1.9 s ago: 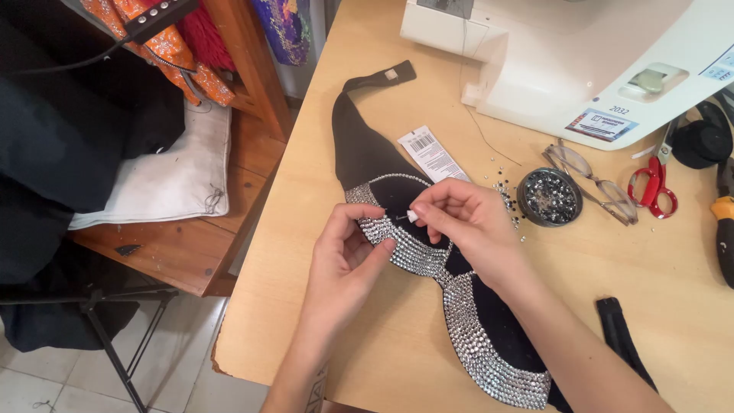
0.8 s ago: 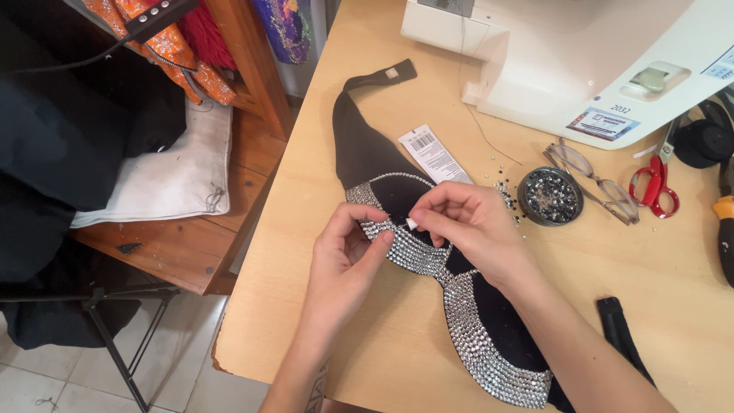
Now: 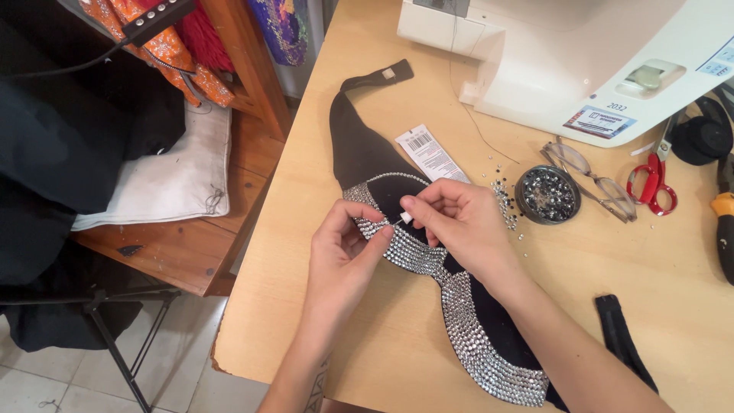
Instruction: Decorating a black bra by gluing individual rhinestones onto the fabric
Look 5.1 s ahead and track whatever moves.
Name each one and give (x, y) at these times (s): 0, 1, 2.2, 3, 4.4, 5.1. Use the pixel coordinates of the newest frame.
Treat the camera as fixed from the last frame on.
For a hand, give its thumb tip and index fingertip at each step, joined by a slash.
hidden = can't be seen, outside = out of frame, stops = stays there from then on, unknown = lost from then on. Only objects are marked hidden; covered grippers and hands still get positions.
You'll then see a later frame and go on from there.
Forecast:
small white cap with pin tip: (406, 217) (400, 222) (400, 223) (401, 226) (402, 221) (401, 231)
left hand: (388, 230)/(378, 218) (391, 226)/(380, 217) (378, 229)/(371, 212) (367, 226)/(379, 216) (382, 230)/(373, 216) (386, 228)/(378, 214)
right hand: (408, 203)/(411, 210) (399, 207)/(407, 216) (403, 215)/(403, 211) (408, 227)/(402, 219) (405, 234)/(411, 219) (404, 245)/(404, 228)

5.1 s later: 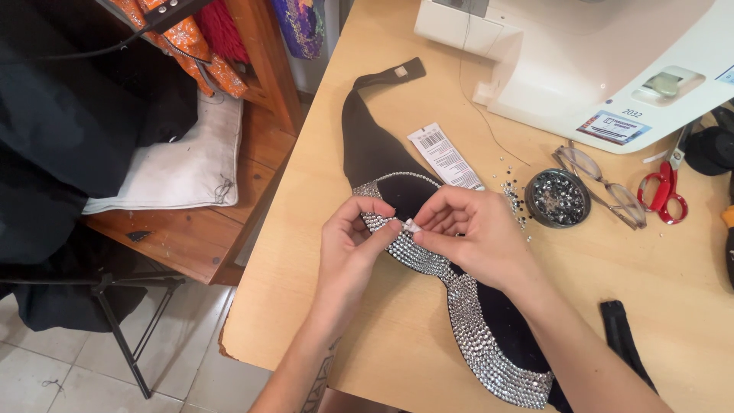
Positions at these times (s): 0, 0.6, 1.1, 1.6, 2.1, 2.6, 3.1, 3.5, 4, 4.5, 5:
small white cap with pin tip: (412, 226) (413, 218) (415, 218) (413, 221) (436, 201) (483, 193) (524, 204) (505, 208) (504, 205) (500, 205) (498, 206)
left hand: (398, 222)/(390, 208) (393, 235)/(392, 208) (378, 234)/(394, 204) (379, 225)/(390, 206) (397, 225)/(382, 211) (367, 207)/(384, 215) (423, 200)/(403, 222) (491, 169)/(468, 193) (474, 156)/(463, 176) (482, 152)/(462, 182) (482, 153)/(460, 184)
right hand: (414, 240)/(415, 223) (419, 226)/(417, 212) (419, 227)/(419, 215) (417, 230)/(417, 218) (442, 210)/(440, 197) (489, 198)/(490, 191) (531, 208)/(525, 207) (511, 213)/(505, 208) (509, 211)/(503, 207) (507, 212)/(500, 207) (505, 212)/(497, 207)

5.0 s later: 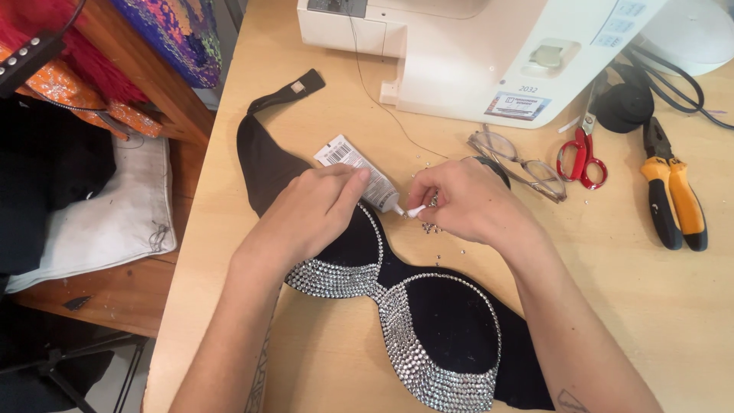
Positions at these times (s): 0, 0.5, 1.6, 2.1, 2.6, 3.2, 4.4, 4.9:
small white cap with pin tip: (415, 211) (420, 209) (439, 197) (452, 189) (451, 178) (454, 222) (433, 195) (432, 195)
left hand: (366, 168)/(366, 199) (368, 175)/(362, 205) (373, 181)/(371, 188) (355, 160)/(341, 175) (400, 210)/(400, 224) (349, 166)/(354, 135) (325, 145)/(327, 168) (327, 143)/(303, 187)
right hand: (423, 216)/(415, 212) (428, 215)/(418, 209) (448, 199)/(444, 195) (461, 191)/(455, 189) (457, 180)/(456, 176) (458, 213)/(466, 223) (448, 192)/(438, 193) (450, 192)/(438, 194)

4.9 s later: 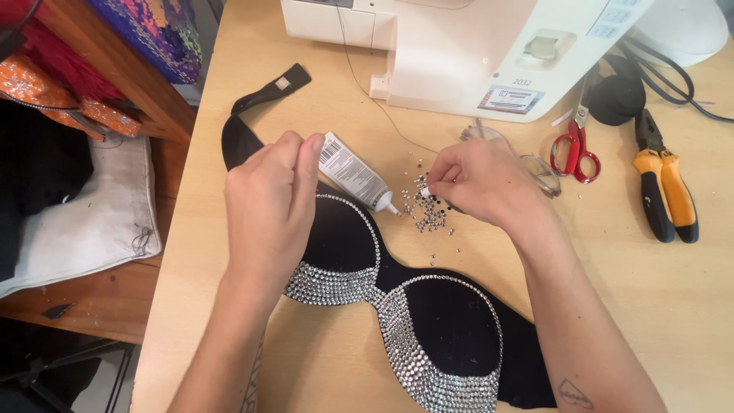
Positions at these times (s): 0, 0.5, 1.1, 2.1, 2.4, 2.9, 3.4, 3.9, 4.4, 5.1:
small white cap with pin tip: (425, 192) (425, 192) (424, 189) (310, 249) (306, 256) (302, 260) (302, 258) (300, 261) (297, 267) (299, 270)
left hand: (315, 141)/(290, 188) (318, 142)/(290, 189) (296, 143)/(299, 161) (202, 277)/(235, 282) (298, 296)/(247, 259) (283, 279)/(268, 241) (272, 277)/(264, 253) (285, 287)/(275, 254) (290, 273)/(275, 253) (299, 272)/(279, 253)
right hand: (444, 187)/(431, 190) (433, 185)/(431, 188) (433, 188)/(426, 186) (317, 248)/(311, 236) (317, 246)/(301, 245) (311, 249)/(297, 252) (311, 252)/(299, 242) (308, 257)/(300, 242) (303, 261)/(298, 254) (303, 263)/(303, 254)

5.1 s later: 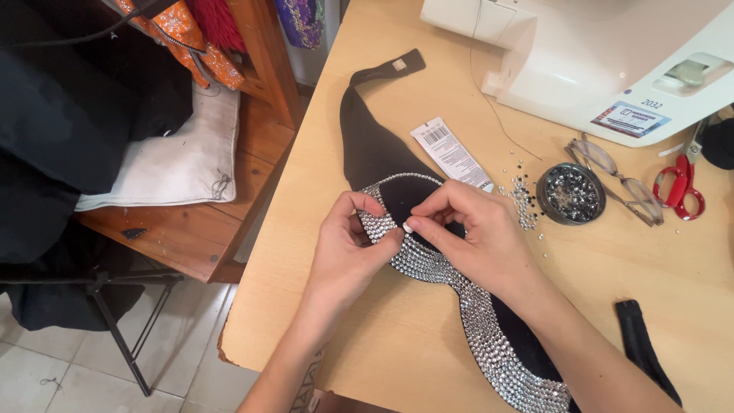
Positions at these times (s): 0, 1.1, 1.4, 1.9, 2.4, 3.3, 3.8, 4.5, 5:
small white cap with pin tip: (408, 227) (429, 202) (417, 212) (410, 221) (412, 224) (426, 205) (426, 195) (469, 162) (515, 142)
left hand: (398, 232)/(381, 211) (396, 234)/(375, 213) (400, 234)/(381, 212) (403, 233)/(381, 210) (395, 230)/(379, 209) (386, 215)/(380, 207) (392, 235)/(375, 201) (404, 221)/(375, 199) (392, 212)/(382, 195)
right hand: (414, 222)/(416, 213) (438, 201)/(445, 200) (425, 219)/(434, 214) (416, 226)/(416, 213) (417, 228)/(416, 218) (433, 210)/(434, 199) (439, 199)/(432, 182) (478, 174)/(469, 151) (526, 154)/(521, 133)

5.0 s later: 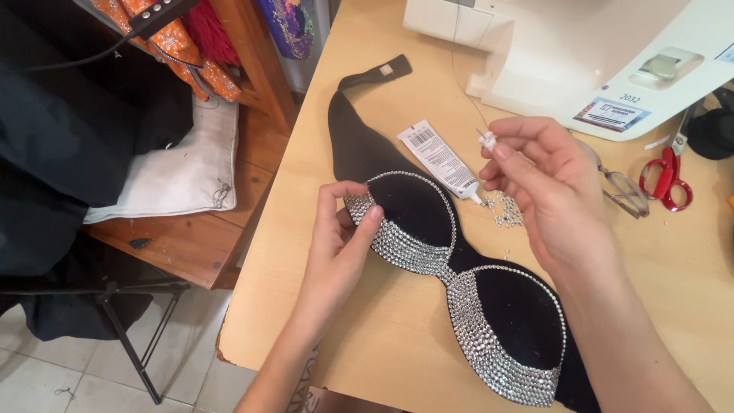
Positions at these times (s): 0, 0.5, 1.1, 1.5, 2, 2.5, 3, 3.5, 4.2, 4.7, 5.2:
small white cap with pin tip: (487, 140) (513, 208) (495, 206) (491, 205) (495, 203) (495, 204) (495, 203) (496, 203) (525, 159) (565, 199) (537, 204)
left hand: (376, 211)/(366, 196) (357, 206)/(352, 196) (468, 140)/(451, 169) (463, 136)/(443, 169) (454, 139)/(439, 171) (453, 140)/(441, 169) (454, 142)/(443, 165) (453, 144)/(442, 167) (464, 153)/(442, 173) (461, 163)/(441, 171) (468, 159)/(437, 170)
right hand: (498, 151)/(494, 131) (526, 208)/(517, 212) (505, 207)/(503, 203) (502, 207)/(498, 203) (505, 204)/(500, 200) (506, 205)/(501, 202) (508, 204)/(502, 201) (509, 203)/(502, 200) (536, 164)/(529, 153) (576, 185)/(578, 205) (554, 205)/(545, 206)

